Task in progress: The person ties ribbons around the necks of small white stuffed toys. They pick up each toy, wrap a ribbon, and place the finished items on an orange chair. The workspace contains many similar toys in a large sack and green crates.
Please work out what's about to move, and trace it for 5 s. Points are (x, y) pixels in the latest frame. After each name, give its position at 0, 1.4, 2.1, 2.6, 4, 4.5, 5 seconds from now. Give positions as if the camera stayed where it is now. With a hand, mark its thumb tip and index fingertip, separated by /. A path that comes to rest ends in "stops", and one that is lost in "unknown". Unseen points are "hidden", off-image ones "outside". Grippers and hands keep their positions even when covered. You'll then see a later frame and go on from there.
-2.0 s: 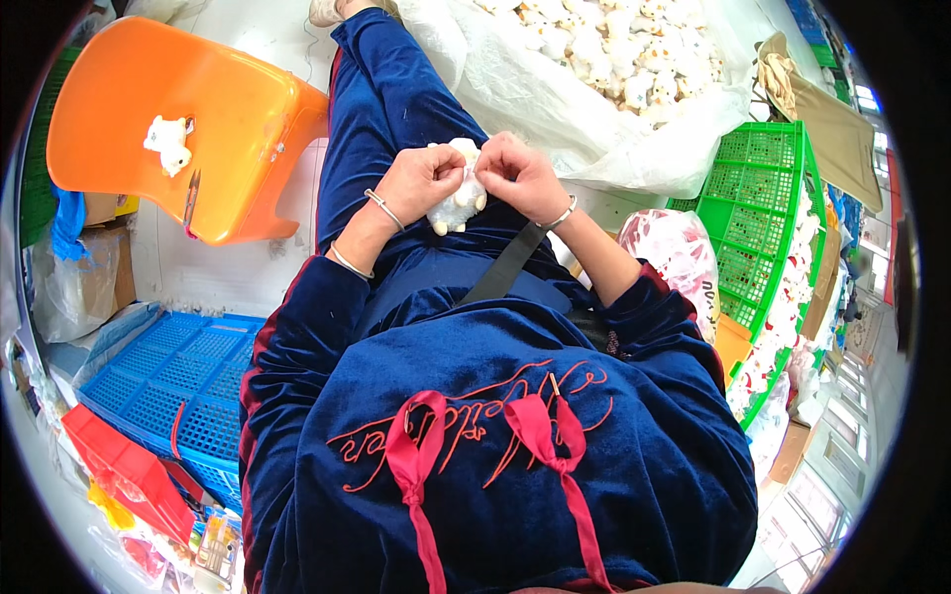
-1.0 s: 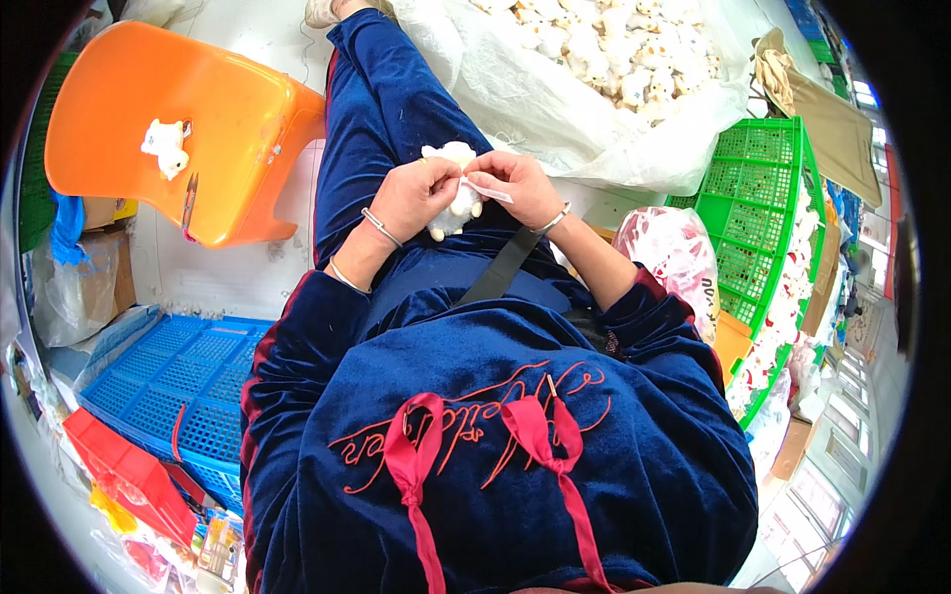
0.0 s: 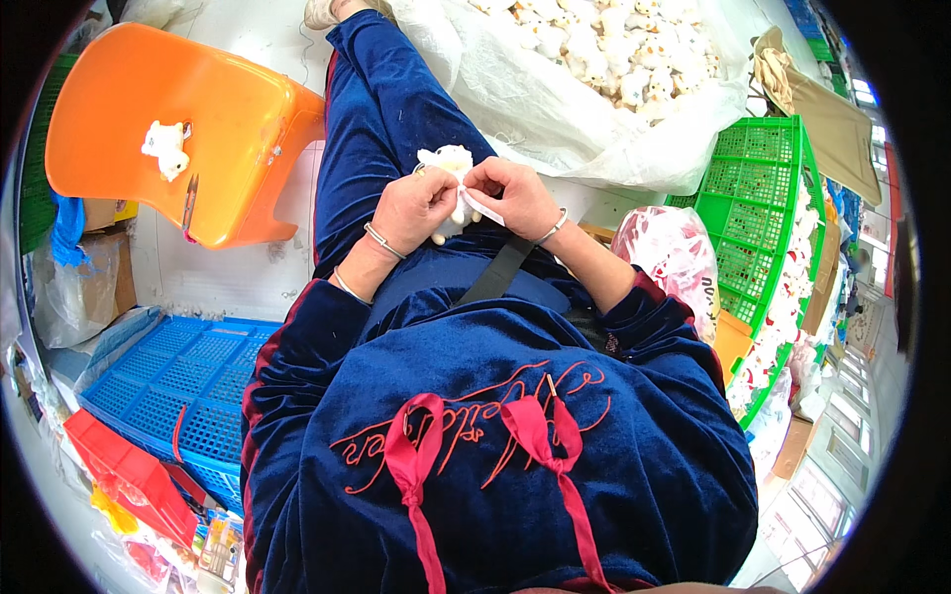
thin pale pink ribbon: (467, 196) (454, 186) (453, 185) (452, 182) (453, 185) (469, 193) (462, 192)
left hand: (452, 193)/(451, 186) (437, 196)/(436, 199) (439, 182)/(435, 194) (439, 178)/(439, 189) (442, 174)/(446, 191) (461, 199)/(453, 203) (464, 206)/(452, 205)
right hand: (465, 194)/(469, 188) (466, 187)/(465, 194) (474, 191)/(476, 186) (474, 190)/(474, 185) (471, 196)/(471, 206) (480, 172)/(477, 198) (479, 177)/(484, 178)

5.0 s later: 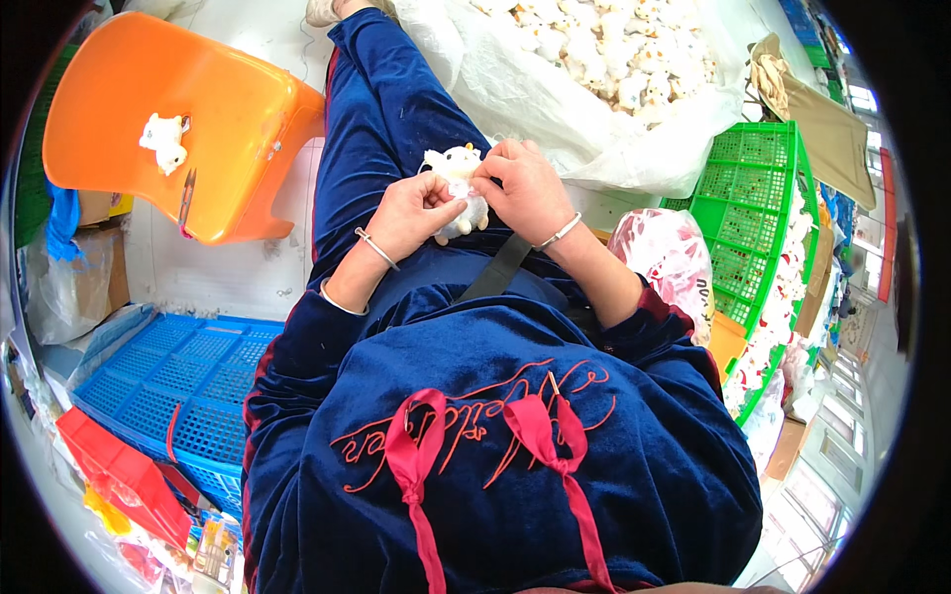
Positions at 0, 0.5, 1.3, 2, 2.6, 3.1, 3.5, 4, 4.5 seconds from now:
small white stuffed toy: (459, 192) (460, 190) (445, 190) (437, 193) (442, 194) stops
thin pale pink ribbon: (462, 190) (462, 186) (449, 183) (436, 187) (441, 183) (438, 195) (456, 188) (452, 185) (448, 188)
left hand: (463, 204)/(451, 204) (464, 200)/(450, 202) (436, 191)/(435, 189) (415, 192)/(418, 195) (430, 171)/(425, 185) (418, 194)/(423, 209) (430, 184)/(430, 200) (441, 200)/(428, 202) (436, 203)/(426, 210)
right hand: (479, 176)/(485, 177) (474, 171)/(481, 184) (455, 166)/(461, 177) (441, 168)/(448, 177) (449, 170)/(452, 178) (450, 172)/(447, 190) (471, 152)/(462, 183) (462, 186)/(455, 187) (459, 189)/(458, 191)

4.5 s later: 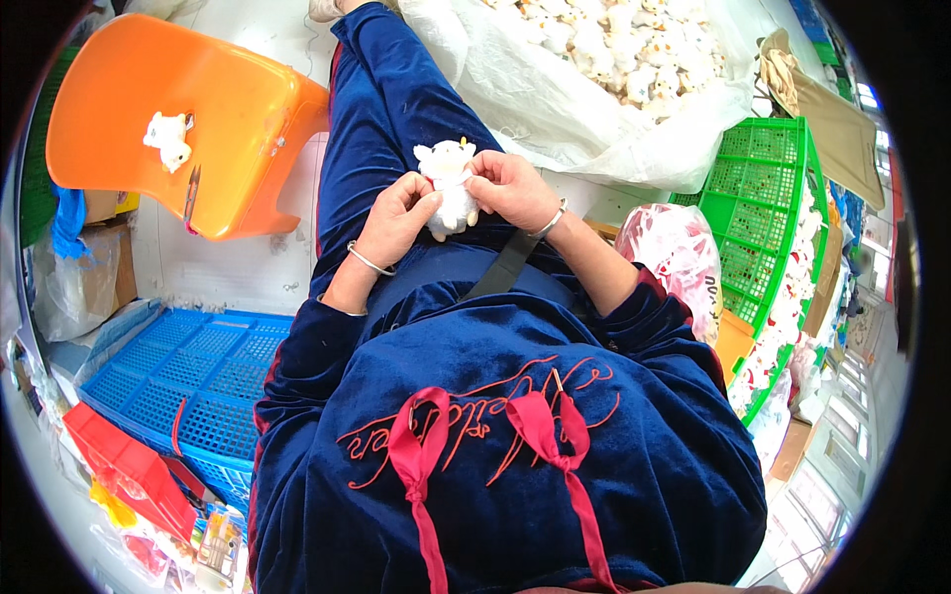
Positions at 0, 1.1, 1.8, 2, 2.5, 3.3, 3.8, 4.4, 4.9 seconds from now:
thin pale pink ribbon: (452, 183) (440, 181) (437, 186) (436, 188) (429, 195) (436, 192) (435, 205) (437, 201) (441, 195)
left hand: (440, 198)/(430, 205) (424, 170)/(426, 186) (422, 177)/(425, 187) (424, 183)/(424, 184) (410, 193)/(409, 191) (423, 194)/(422, 188) (421, 202)/(419, 202) (422, 210)/(418, 204) (426, 209)/(425, 196)
right hand: (463, 183)/(462, 185) (452, 175)/(458, 190) (450, 192)/(458, 200) (449, 195)/(457, 201) (453, 202)/(461, 206) (455, 200)/(463, 202) (450, 216)/(459, 213) (455, 207)/(458, 202) (457, 204)/(453, 195)

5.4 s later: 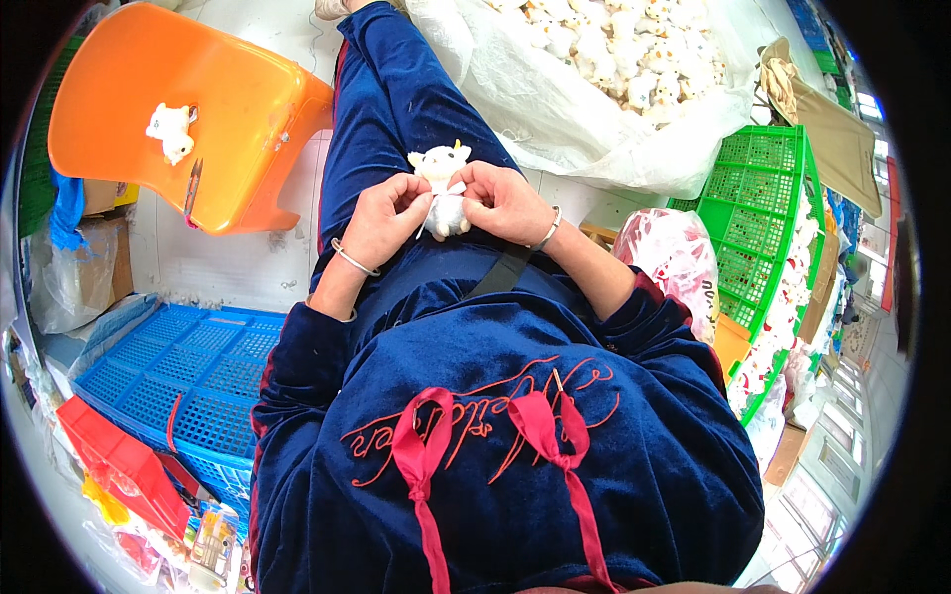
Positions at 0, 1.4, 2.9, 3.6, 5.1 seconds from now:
small white stuffed toy: (443, 190) (449, 187) (449, 193) (447, 188) (459, 178)
thin pale pink ribbon: (444, 193) (447, 190) (443, 209) (437, 199) (459, 181)
left hand: (429, 202)/(428, 195) (434, 189)/(432, 191) (441, 203)/(443, 215) (428, 202)/(421, 202) (443, 173)/(442, 183)
right hand: (463, 205)/(451, 194) (459, 197)/(465, 200) (448, 202)/(452, 160) (446, 190)/(456, 154) (505, 182)/(508, 159)

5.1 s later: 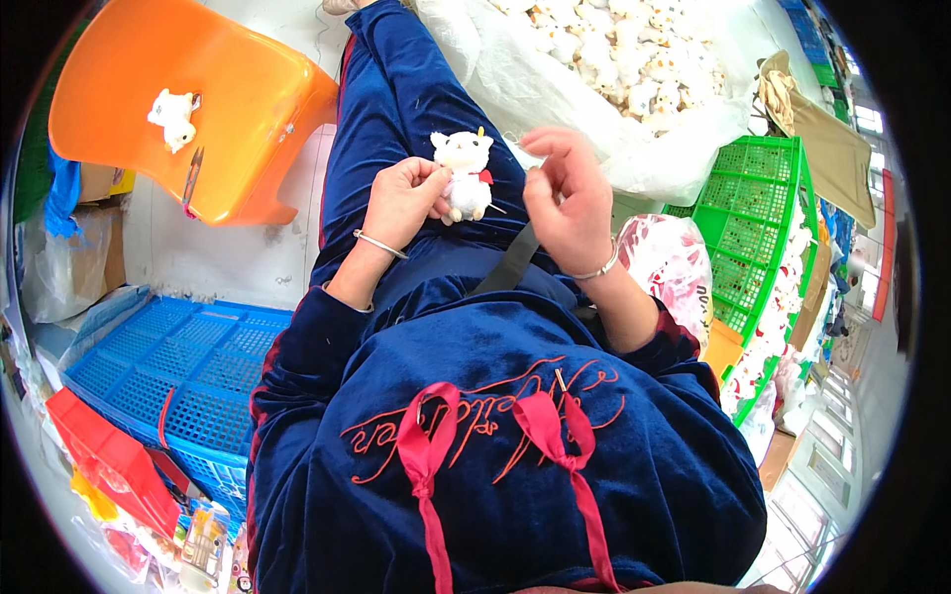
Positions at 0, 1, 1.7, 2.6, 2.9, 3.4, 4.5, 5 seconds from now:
left hand: (449, 171)/(448, 181) (460, 168)/(456, 178) (463, 173)/(459, 182) (457, 175)/(457, 179) (463, 187)/(464, 187) (447, 175)/(447, 179) (451, 180)/(450, 182) (448, 183)/(450, 184)
right hand: (514, 181)/(517, 159) (497, 178)/(501, 175) (486, 176)/(484, 184) (483, 173)/(486, 181) (478, 179)/(483, 184) (480, 172)/(478, 183) (472, 184)/(478, 185) (472, 181)/(479, 186)

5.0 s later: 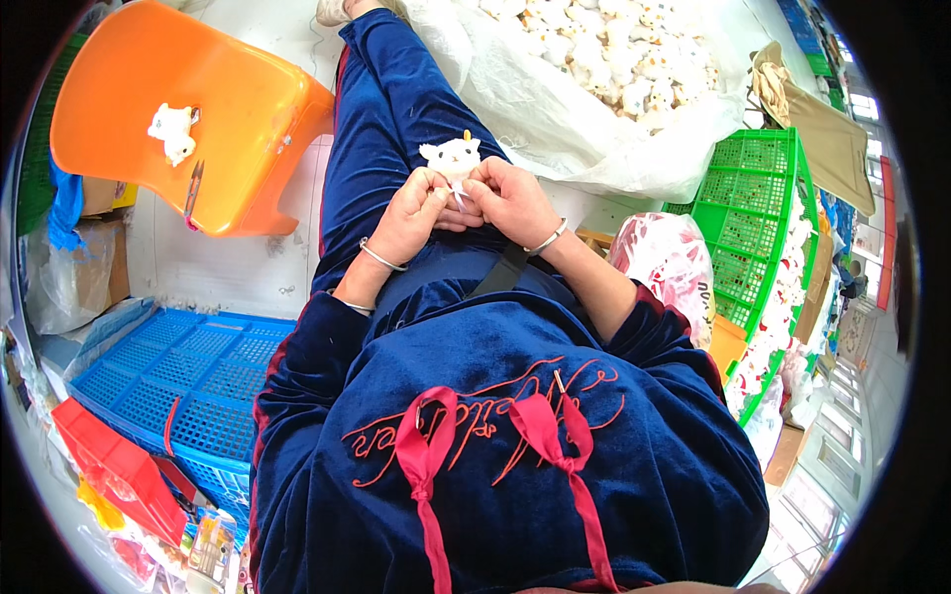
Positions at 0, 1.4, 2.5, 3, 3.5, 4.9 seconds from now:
small white stuffed toy: (455, 177) (455, 196) (445, 165) (441, 166) (440, 166) (441, 175)
thin pale pink ribbon: (456, 189) (470, 215) (448, 174) (443, 173) (440, 172) (438, 186)
left hand: (444, 189)/(445, 190) (448, 223)/(457, 220) (432, 170)/(434, 175) (413, 169)/(427, 171) (428, 178)/(428, 165) (432, 172)/(422, 177)
right hand: (467, 186)/(474, 190) (464, 209)/(465, 222) (459, 167)/(460, 179) (454, 166)/(456, 177) (450, 165)/(450, 175) (441, 183)/(459, 179)

